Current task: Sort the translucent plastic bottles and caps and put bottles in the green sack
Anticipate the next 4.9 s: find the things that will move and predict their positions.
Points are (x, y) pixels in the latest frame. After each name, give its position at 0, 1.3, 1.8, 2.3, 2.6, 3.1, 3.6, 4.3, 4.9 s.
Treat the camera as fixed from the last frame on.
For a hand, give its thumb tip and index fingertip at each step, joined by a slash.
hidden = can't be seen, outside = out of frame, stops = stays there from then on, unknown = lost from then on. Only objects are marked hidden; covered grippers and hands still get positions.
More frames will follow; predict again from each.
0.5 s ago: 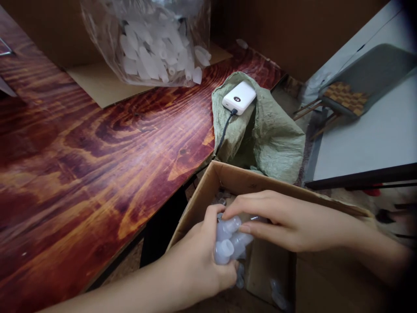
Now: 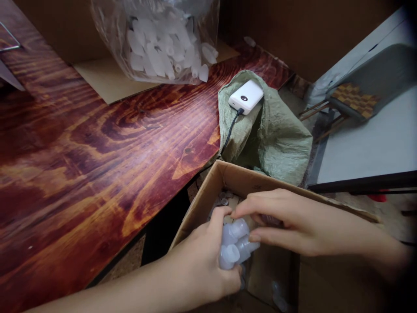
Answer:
bunch of translucent plastic bottles: (234, 244) (226, 233) (228, 234) (220, 233) (221, 231) (216, 224) (225, 228) (220, 237) (225, 239)
pair of translucent plastic bottles: hidden hidden (236, 218) (348, 125) hidden hidden hidden hidden hidden
handful of translucent plastic caps: (267, 220) hidden hidden hidden hidden (265, 199) hidden hidden hidden
left hand: (239, 270)/(239, 220) (229, 251)/(235, 209) (241, 251)/(233, 217) (238, 238)/(228, 208) (242, 234)/(225, 218) (214, 199)/(217, 218) (225, 210)/(223, 224) (220, 204)/(220, 209) (221, 203)/(220, 213)
right hand: (244, 236)/(232, 225) (226, 222)/(239, 224) (223, 221)/(223, 216) (337, 121)/(336, 112) (287, 148)/(292, 145) (243, 209)/(252, 208) (234, 218)/(228, 220) (235, 239)/(226, 227) (238, 277)/(222, 232)

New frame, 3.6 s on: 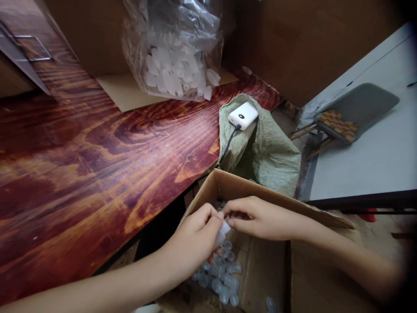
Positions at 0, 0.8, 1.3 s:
bunch of translucent plastic bottles: (222, 231) (217, 239) (222, 240)
left hand: (223, 214)/(219, 228) (218, 208)/(218, 213) (219, 207)/(218, 217)
right hand: (230, 223)/(225, 225) (231, 238)/(224, 227) (233, 272)/(219, 233)

